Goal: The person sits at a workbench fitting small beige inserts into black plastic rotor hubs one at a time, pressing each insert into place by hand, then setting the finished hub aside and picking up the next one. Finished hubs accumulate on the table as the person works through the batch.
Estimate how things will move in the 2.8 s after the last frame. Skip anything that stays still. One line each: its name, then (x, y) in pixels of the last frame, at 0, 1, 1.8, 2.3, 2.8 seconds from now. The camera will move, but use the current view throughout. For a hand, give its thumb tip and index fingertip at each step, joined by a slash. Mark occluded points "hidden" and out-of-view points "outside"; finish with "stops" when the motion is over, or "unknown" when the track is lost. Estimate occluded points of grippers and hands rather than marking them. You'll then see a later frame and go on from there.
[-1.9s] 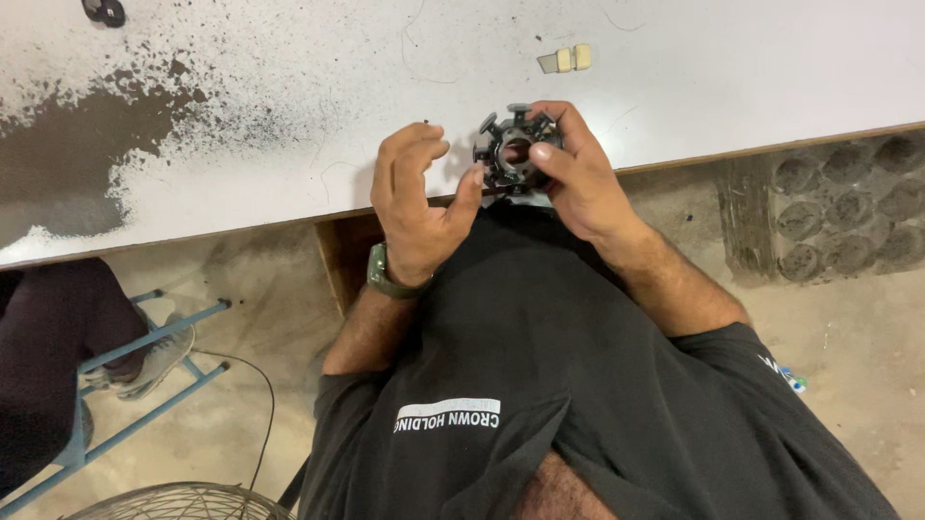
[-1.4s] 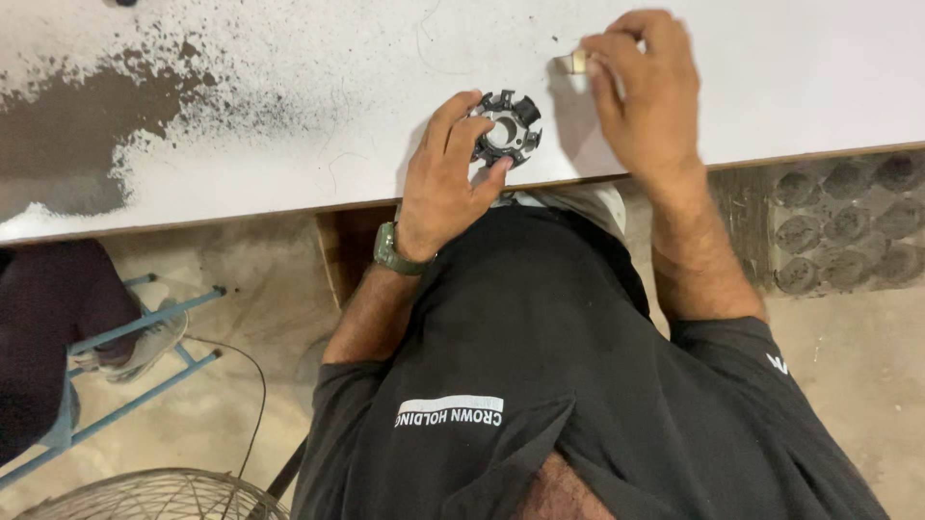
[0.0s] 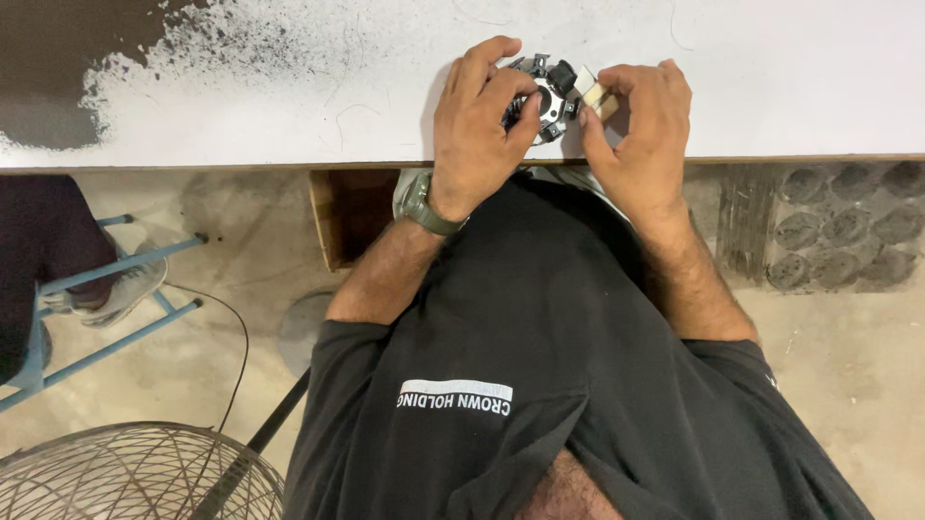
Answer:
small blade with beige taped handle: (594, 92) (595, 99) (565, 113) (569, 114) (660, 71)
left hand: (532, 102)/(526, 93) (528, 100)/(527, 92) (532, 103)/(525, 97) (528, 102)/(521, 98) (502, 96)/(439, 23)
right hand: (592, 111)/(606, 81) (596, 104)/(604, 92) (563, 116)/(567, 104) (569, 114)/(567, 98) (664, 89)/(671, 62)

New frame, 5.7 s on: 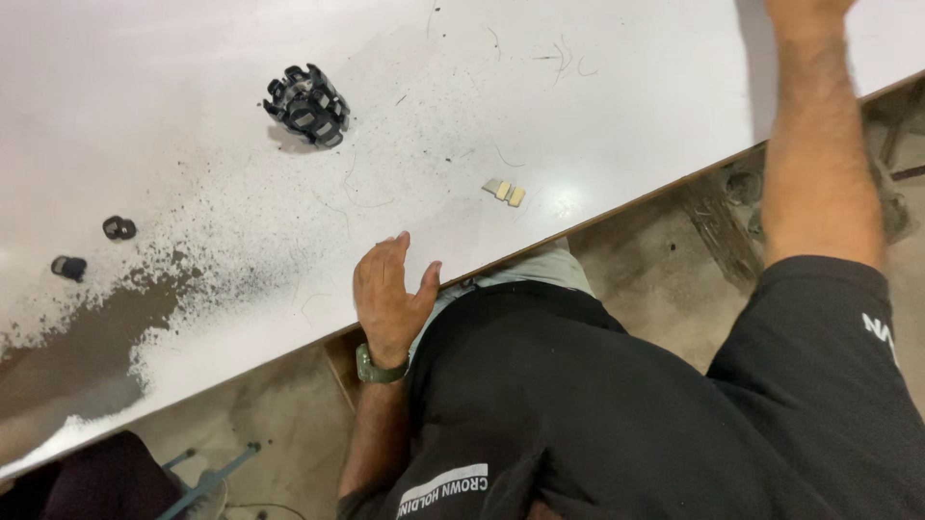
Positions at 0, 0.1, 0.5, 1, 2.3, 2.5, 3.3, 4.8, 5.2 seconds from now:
small blade with beige taped handle: (504, 191) (504, 191) (504, 191) (504, 191) (504, 191) (504, 191) (474, 208) (473, 254) (471, 255)
black spoked hub with metal centre: (299, 97) (299, 97) (299, 97) (299, 97) hidden hidden (331, 160) (438, 257) (437, 258)
black spoked hub with metal centre: (311, 114) (311, 114) (311, 114) (311, 114) hidden hidden (344, 169) (298, 261) (298, 261)
black spoked hub with metal centre: (321, 127) (321, 127) (321, 127) (321, 127) (321, 127) (321, 127) (350, 181) hidden hidden
left hand: (436, 263)/(405, 234) (437, 262)/(407, 234) (481, 239)/(487, 210) (492, 238)/(488, 234) (428, 217)/(404, 200) unknown

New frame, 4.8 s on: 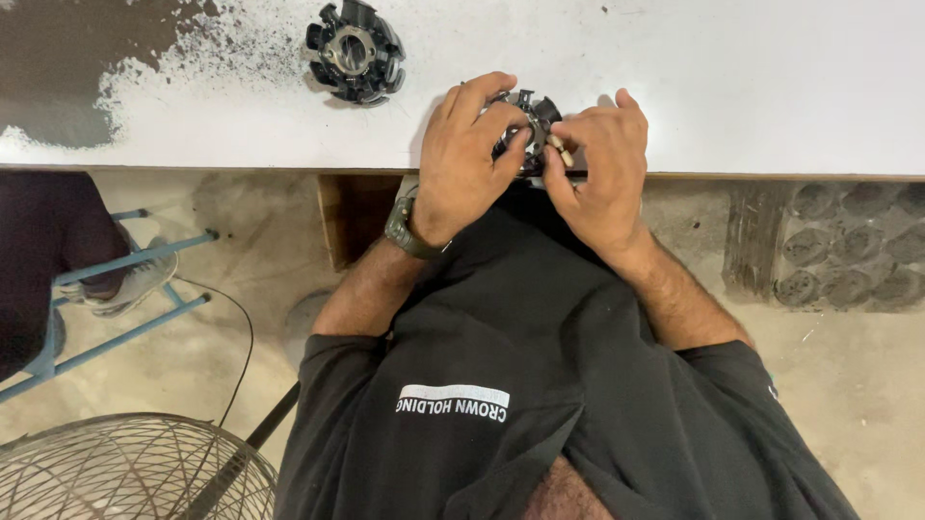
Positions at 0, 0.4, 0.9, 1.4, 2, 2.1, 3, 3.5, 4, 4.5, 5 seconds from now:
small blade with beige taped handle: (558, 147) (553, 144) (557, 141) (549, 138) (531, 146) (550, 139) (594, 139) (576, 155) (553, 158) (542, 155) (690, 99)
black spoked hub with metal centre: (522, 133) (521, 134) (520, 134) (523, 132) (520, 131) (520, 133) (526, 137) (530, 144) (523, 143) (519, 141) (728, 40)
left hand: (522, 137)/(518, 122) (518, 137)/(516, 123) (528, 141)/(521, 131) (523, 136)/(513, 132) (516, 128)/(504, 123) (498, 116)/(485, 101) (518, 138)/(523, 121) (508, 124)/(509, 111) (503, 135)/(499, 123) (496, 136)/(492, 126) (405, 77)/outside
right hand: (551, 149)/(557, 131) (549, 148)/(556, 133) (549, 143)/(556, 132) (551, 147)/(560, 135) (555, 139)/(562, 128) (564, 132)/(575, 122) (553, 130)/(562, 119) (538, 144)/(546, 134) (535, 147)/(543, 137) (538, 135)/(543, 124) (669, 83)/(687, 70)

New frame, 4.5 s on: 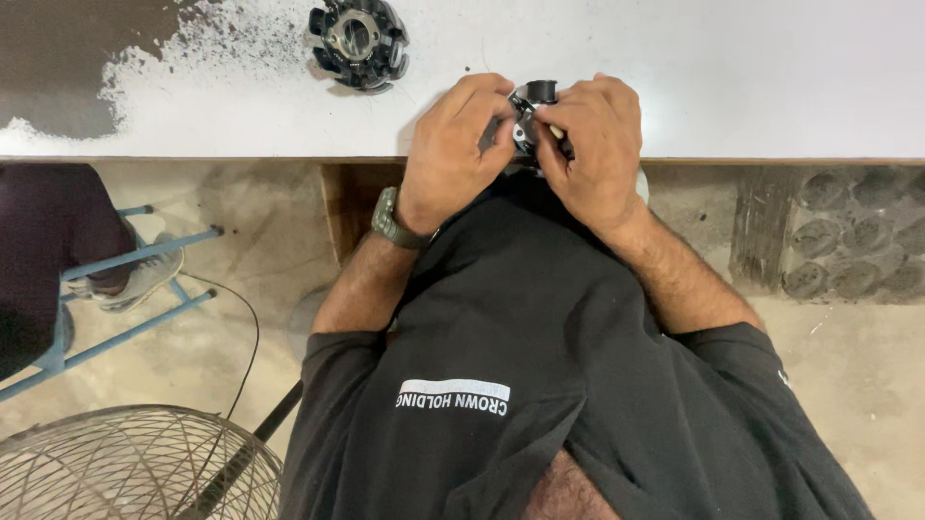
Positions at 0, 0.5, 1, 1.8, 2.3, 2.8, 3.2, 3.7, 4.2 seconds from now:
small blade with beige taped handle: (552, 130) (683, 65) (606, 120) (560, 138) (565, 140) (559, 140) (563, 142) (566, 140) (591, 122)
black spoked hub with metal centre: (526, 124) (756, 6) stops
black spoked hub with metal centre: (356, 38) (360, 28) (527, 120) (526, 122) (526, 123) (526, 122) (527, 122) (528, 118) (523, 123)
left hand: (501, 124)/(497, 113) (409, 64)/outside (546, 164)/(552, 75) (521, 125)/(518, 111) (522, 128)/(518, 115) (533, 129)/(523, 118) (525, 127)/(511, 126) (528, 124)/(516, 122) (486, 94)/(475, 90)
right hand: (544, 123)/(550, 110) (680, 66)/(699, 52) (600, 125)/(617, 110) (554, 138)/(560, 123) (554, 135)/(563, 123) (550, 136)/(557, 125) (553, 141)/(564, 127) (554, 136)/(561, 125) (583, 127)/(592, 117)

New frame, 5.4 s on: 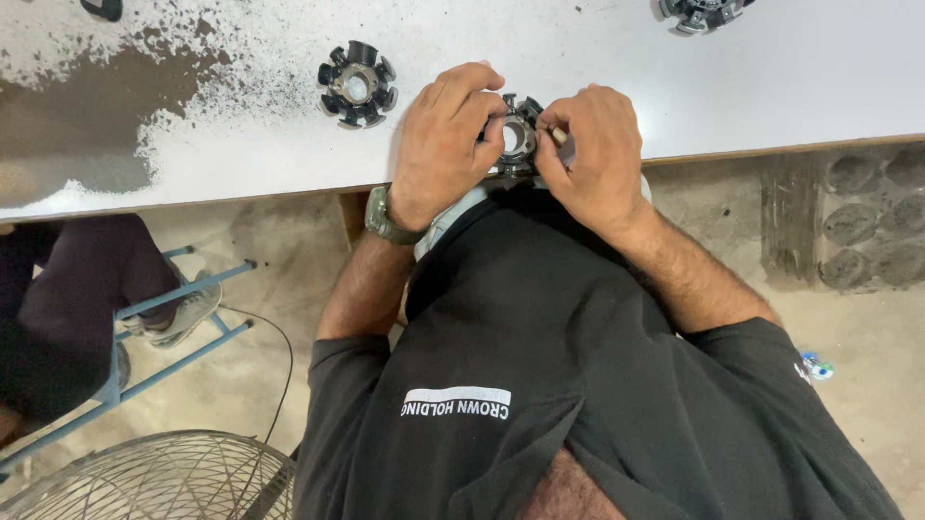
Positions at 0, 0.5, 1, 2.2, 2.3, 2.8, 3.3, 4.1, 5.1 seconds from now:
small blade with beige taped handle: (555, 134) (556, 134) (547, 146) (663, 45) (690, 29) (720, 44) (564, 156) (557, 151) (557, 143)
black spoked hub with metal centre: (510, 137) (514, 138) (515, 141) (639, 54) (666, 37) (703, 28) stops
black spoked hub with metal centre: (356, 85) (356, 85) (356, 85) (356, 85) (356, 85) (524, 143) (524, 143) (521, 136) (520, 135)
left hand: (496, 120)/(494, 112) (501, 119)/(501, 108) (501, 130)/(500, 117) (320, 80)/(292, 73) (350, 78)/(283, 48) (559, 181)/(525, 89) (529, 147)/(524, 133) (524, 140)/(519, 127) (531, 139)/(523, 130)
right hand: (544, 133)/(550, 123) (547, 132)/(551, 121) (539, 147)/(541, 134) (660, 60)/(658, 50) (693, 46)/(695, 29) (707, 52)/(731, 35) (560, 160)/(569, 144) (554, 151)/(559, 138) (551, 139)/(555, 131)

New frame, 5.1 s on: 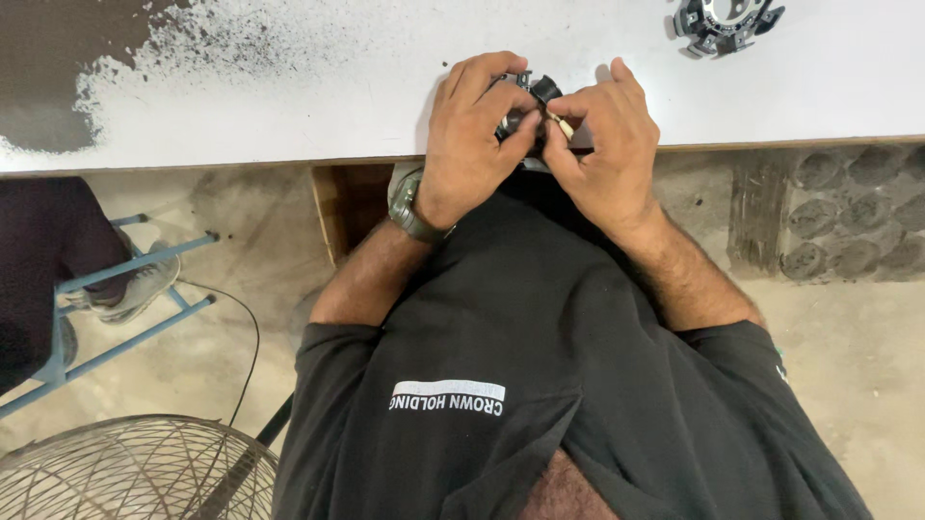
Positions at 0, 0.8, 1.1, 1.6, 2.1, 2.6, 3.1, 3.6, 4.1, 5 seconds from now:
small blade with beige taped handle: (559, 124) (563, 134) (562, 137) (565, 135) (563, 135) (604, 108) (567, 117) (568, 112) (563, 125) (556, 130)
left hand: (532, 119)/(524, 108) (526, 118)/(519, 112) (527, 119)/(518, 114) (523, 123)/(521, 117) (523, 119)/(520, 115) (428, 66)/(409, 55) (518, 107)/(511, 84) (505, 106)/(512, 88) (514, 105)/(522, 81) (511, 107)/(514, 87)
right hand: (552, 120)/(559, 111) (554, 134)/(563, 122) (554, 131)/(560, 122) (558, 133)/(565, 121) (550, 128)/(555, 118) (595, 114)/(610, 102) (556, 112)/(564, 105) (555, 111)/(565, 98) (553, 120)/(560, 107) (545, 123)/(551, 112)

